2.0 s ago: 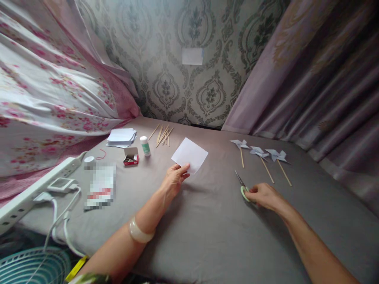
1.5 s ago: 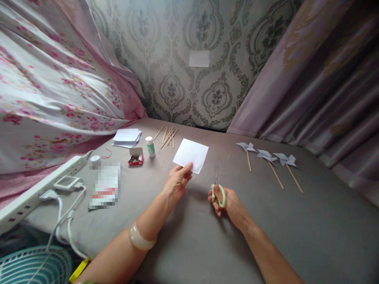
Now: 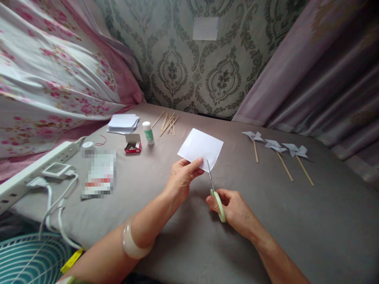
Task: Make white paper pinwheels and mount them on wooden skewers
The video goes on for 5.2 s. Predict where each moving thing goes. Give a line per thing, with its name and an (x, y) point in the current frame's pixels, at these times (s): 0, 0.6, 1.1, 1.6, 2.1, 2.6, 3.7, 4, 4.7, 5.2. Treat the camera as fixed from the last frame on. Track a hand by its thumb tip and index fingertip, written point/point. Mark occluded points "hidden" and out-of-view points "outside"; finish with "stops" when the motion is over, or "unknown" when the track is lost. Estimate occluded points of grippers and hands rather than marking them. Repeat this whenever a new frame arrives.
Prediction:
white paper square: (201, 149) (201, 150) (202, 150) (203, 149) (206, 150) (206, 151) (221, 166) (225, 161) (204, 146) (205, 152)
scissors with pale green handles: (215, 194) (215, 194) (215, 193) (217, 193) (218, 192) (218, 192) (245, 178) (247, 178) (218, 194) (217, 195)
left hand: (206, 159)/(202, 158) (208, 160)/(203, 159) (207, 160)/(203, 159) (209, 161)/(204, 161) (211, 162)/(208, 163) (211, 162)/(208, 163) (212, 163)/(209, 164) (223, 174)/(220, 173) (208, 159)/(202, 163) (210, 163)/(205, 165)
right hand: (202, 199)/(212, 208) (202, 198)/(213, 207) (203, 197)/(212, 207) (204, 194)/(215, 207) (205, 192)/(215, 205) (205, 192)/(216, 206) (228, 178)/(237, 191) (230, 177)/(235, 189) (208, 190)/(210, 204) (204, 195)/(214, 210)

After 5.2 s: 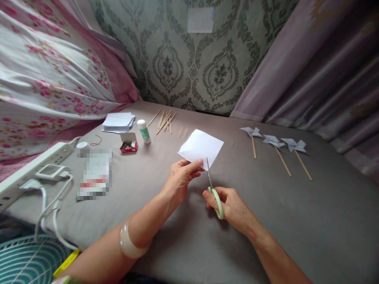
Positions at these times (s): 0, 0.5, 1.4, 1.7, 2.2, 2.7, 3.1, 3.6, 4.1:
white paper square: (201, 149) (201, 148) (201, 145) (204, 146) (205, 149) (205, 149) (198, 146) (220, 169) (222, 163)
scissors with pale green handles: (213, 192) (213, 192) (213, 190) (214, 190) (215, 190) (215, 189) (225, 184) (245, 175) (247, 175)
left hand: (206, 161)/(202, 162) (205, 161)/(202, 163) (205, 160)/(201, 164) (206, 161)/(203, 165) (208, 164)/(206, 167) (209, 164)/(206, 166) (197, 160)/(195, 155) (207, 166)/(203, 166) (218, 174)/(215, 172)
right hand: (200, 193)/(210, 208) (200, 192)/(211, 205) (202, 191)/(213, 205) (202, 190)/(211, 204) (204, 190)/(213, 203) (203, 189)/(214, 204) (213, 184)/(213, 190) (228, 174)/(233, 186) (230, 173)/(230, 181)

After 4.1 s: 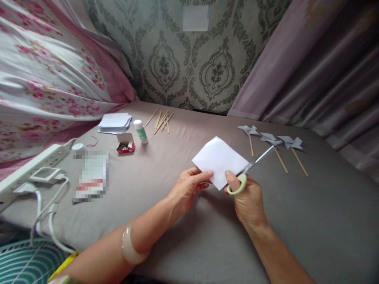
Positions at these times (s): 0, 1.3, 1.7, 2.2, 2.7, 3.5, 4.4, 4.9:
white paper square: (219, 162) (198, 145) (198, 145) (196, 144) (196, 144) (204, 149) (203, 150) (193, 144)
scissors with pale green handles: (244, 174) (209, 193) (209, 192) (210, 191) (211, 191) (214, 189) (213, 189) (221, 180)
left hand: (215, 173)/(213, 171) (197, 157)/(192, 160) (197, 156)/(192, 160) (197, 156)/(190, 162) (197, 156)/(191, 162) (202, 161)/(197, 167) (201, 161)/(193, 170) (191, 152)/(180, 160)
right hand: (227, 172)/(228, 180) (196, 195)/(207, 207) (197, 195)/(208, 207) (198, 193)/(210, 206) (198, 194)/(212, 207) (202, 189)/(214, 203) (201, 189)/(213, 204) (209, 182)/(212, 190)

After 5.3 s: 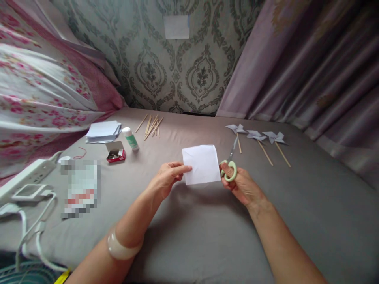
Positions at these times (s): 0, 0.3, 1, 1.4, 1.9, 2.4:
white paper square: (201, 164) (206, 150) (204, 134) (188, 125) (187, 115) (194, 115)
scissors with pale green handles: (231, 162) (230, 151) (227, 142) (209, 155) (206, 156) (208, 153)
left hand: (194, 169)/(190, 170) (195, 151)/(191, 154) (207, 144)/(200, 148) (192, 134)/(187, 140) (192, 126)/(187, 132) (200, 124)/(193, 129)
right hand: (220, 166)/(222, 172) (216, 156)/(224, 159) (216, 139)/(218, 149) (202, 157)/(210, 167) (198, 160)/(201, 167) (199, 156)/(203, 166)

